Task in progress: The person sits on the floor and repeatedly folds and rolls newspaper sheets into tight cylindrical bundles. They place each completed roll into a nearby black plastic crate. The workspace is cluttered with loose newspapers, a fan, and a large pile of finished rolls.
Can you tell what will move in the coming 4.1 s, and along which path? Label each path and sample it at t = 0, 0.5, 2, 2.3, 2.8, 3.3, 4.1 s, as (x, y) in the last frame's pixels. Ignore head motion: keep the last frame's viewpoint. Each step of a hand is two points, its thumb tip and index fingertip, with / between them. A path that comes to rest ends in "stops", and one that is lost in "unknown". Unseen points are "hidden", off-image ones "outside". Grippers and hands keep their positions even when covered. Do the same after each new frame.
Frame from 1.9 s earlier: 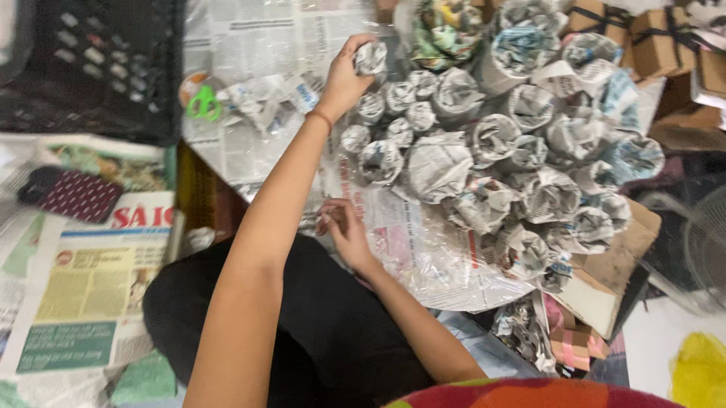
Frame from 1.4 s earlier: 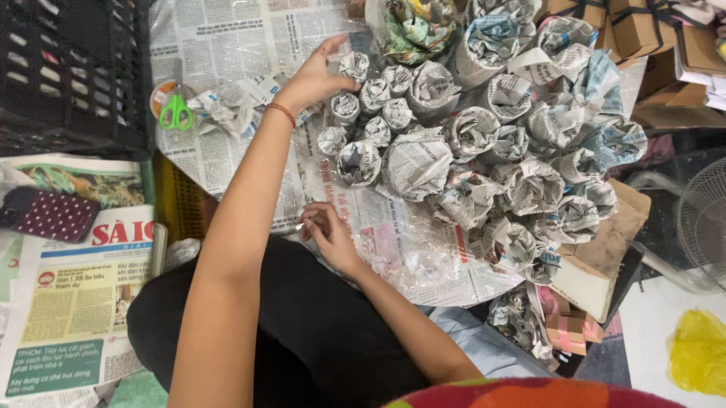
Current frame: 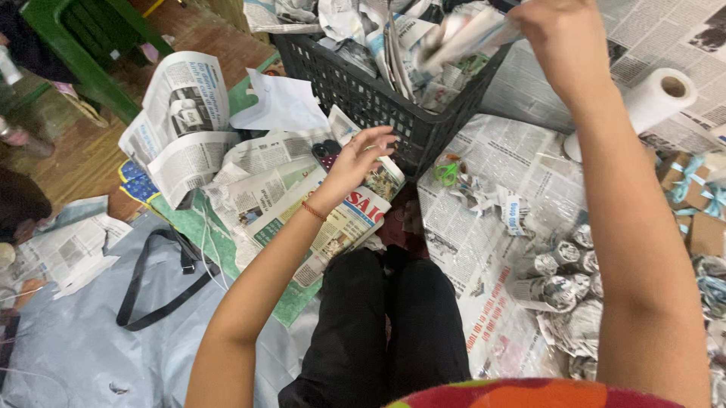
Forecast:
folded Sài Gòn newspaper: (467, 36) (491, 199) (406, 297) (417, 286) (410, 279) (413, 283) (437, 298)
left hand: (380, 146)/(389, 130) (458, 237)/(459, 212) (319, 251)/(314, 257) (317, 267)/(321, 266) (320, 257)/(310, 276) (316, 267)/(314, 267) (426, 346)/(404, 288)
right hand: (531, 37)/(521, 32) (450, 274)/(468, 232) (507, 290)/(510, 294) (516, 284)/(518, 289) (505, 274)/(504, 275) (518, 293)/(515, 283) (455, 317)/(455, 292)

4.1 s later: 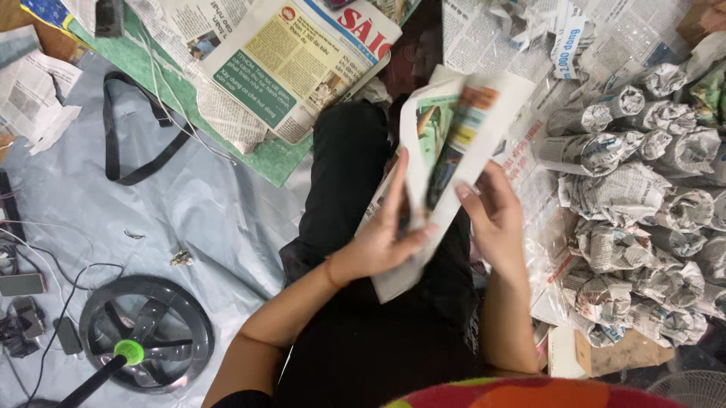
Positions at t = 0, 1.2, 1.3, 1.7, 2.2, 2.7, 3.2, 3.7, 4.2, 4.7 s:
folded Sài Gòn newspaper: (440, 170) (448, 169) (443, 168) (453, 171) (436, 181) (450, 156) (448, 164) (432, 205) (452, 196) (437, 192)
left hand: (421, 227)/(398, 158) (394, 180)/(375, 134) (390, 175)/(370, 132) (395, 184)/(405, 159) (392, 214)/(392, 152) (383, 185)/(401, 166) (379, 189)/(408, 180) (393, 209)/(418, 207) (381, 208)/(381, 202) (381, 201)/(365, 184)
right hand: (461, 191)/(465, 160) (502, 177)/(537, 153) (496, 172)/(527, 148) (449, 195)/(461, 173) (432, 197)/(469, 154) (491, 182)/(530, 154) (472, 198)/(486, 183) (463, 239)/(455, 230) (488, 227)/(490, 207) (480, 225)/(469, 221)

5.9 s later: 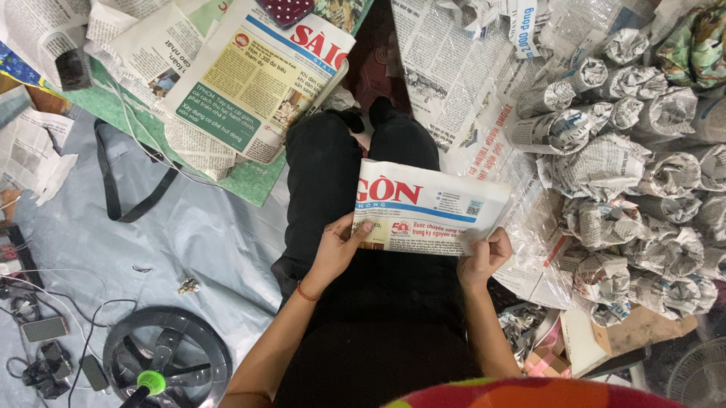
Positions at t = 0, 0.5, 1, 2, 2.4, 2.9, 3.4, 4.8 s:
folded Sài Gòn newspaper: (429, 210) (429, 200) (421, 190) (405, 191) (407, 187) (459, 174) (481, 158) (479, 123)
left hand: (369, 224)/(377, 216) (368, 214)/(371, 197) (368, 201)/(352, 168) (398, 205)/(379, 171) (376, 192)/(367, 171) (411, 162)/(406, 154) (445, 131)/(473, 102) (452, 63)/(462, 47)
right hand: (479, 240)/(483, 249) (471, 208)/(468, 200) (463, 199)/(473, 213) (442, 187)/(447, 163) (445, 184)/(443, 170) (491, 197)/(495, 203) (499, 194)/(530, 193) (470, 140)/(465, 125)

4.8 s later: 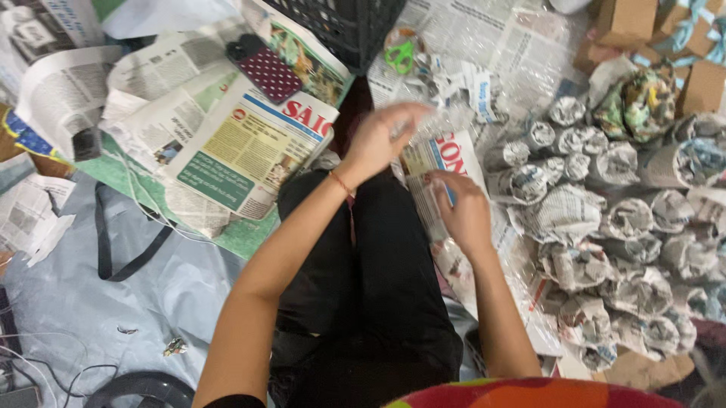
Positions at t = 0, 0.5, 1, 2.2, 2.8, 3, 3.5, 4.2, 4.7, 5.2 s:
folded Sài Gòn newspaper: (442, 172) (438, 197) stops
torn crumpled newspaper sheet: hidden hidden outside (449, 177) (444, 189) (431, 180) (402, 174) (423, 219) (417, 234) (412, 236)
left hand: (414, 124)/(421, 112) outside outside (383, 223)/(376, 185) (402, 273)/(394, 240) (372, 255)/(372, 231) (382, 237)/(370, 200) (370, 232)/(400, 220) (385, 251)/(394, 253) (392, 257)/(411, 241)
right hand: (436, 187)/(431, 174) (388, 186)/(387, 161) (437, 191)/(461, 162) (510, 235)/(509, 223) (409, 253)/(439, 236) (437, 228)/(448, 231) (434, 245)/(435, 246) (412, 283)/(427, 273) (410, 263)/(430, 251) (408, 260)/(424, 255)

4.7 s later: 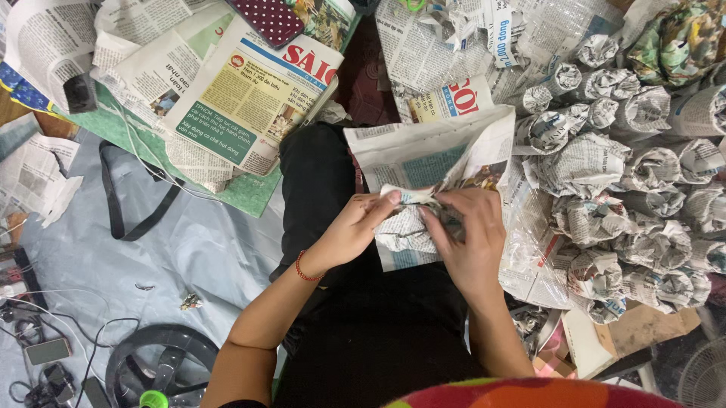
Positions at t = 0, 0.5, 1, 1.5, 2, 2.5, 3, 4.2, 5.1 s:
torn crumpled newspaper sheet: (429, 181) (423, 182) (412, 203) (396, 197) (388, 198) (386, 199) (384, 198) (408, 191) (373, 202)
left hand: (395, 201)/(405, 205) (403, 206)/(423, 188) (406, 216)/(395, 231) (399, 210)/(395, 214) (400, 213)/(387, 219) (396, 215)/(398, 200) (392, 212)/(399, 191) (334, 179)/(300, 129) (400, 198)/(431, 203)
right hand: (422, 211)/(443, 197) (420, 208)/(437, 201) (430, 204)/(436, 203) (409, 205)/(426, 192) (410, 203)/(416, 196) (413, 203)/(418, 198) (413, 202)/(419, 198) (493, 214)/(507, 206) (434, 225)/(454, 221)

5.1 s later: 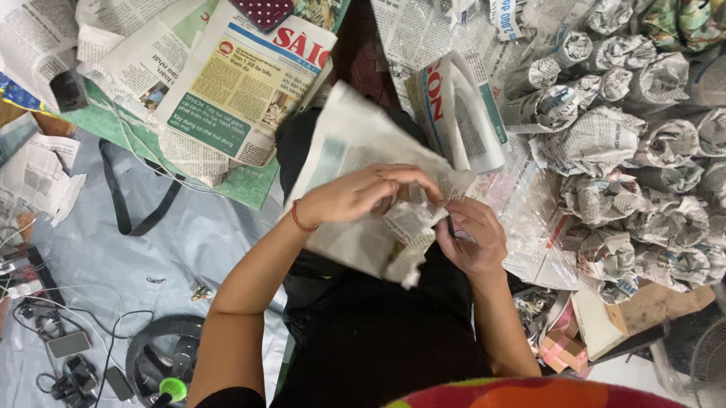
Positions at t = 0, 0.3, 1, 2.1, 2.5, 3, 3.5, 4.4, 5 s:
torn crumpled newspaper sheet: (374, 193) (376, 222) (395, 206) (392, 227) (399, 210) (400, 199) (410, 208) (414, 214) (414, 219)
left hand: (403, 188)/(436, 193) (412, 218)/(436, 205) (410, 228)/(423, 218) (409, 238)/(412, 221) (386, 230)/(385, 221) (386, 221)/(387, 216) (450, 245)/(454, 147) (404, 192)/(398, 184) (434, 219)/(435, 196)
right hand: (440, 213)/(460, 210) (439, 214)/(459, 214) (428, 237)/(436, 224) (441, 243)/(447, 235) (454, 233)/(461, 225) (478, 216)/(475, 217) (460, 234)/(469, 216) (471, 222)/(490, 216) (462, 222)/(465, 200)

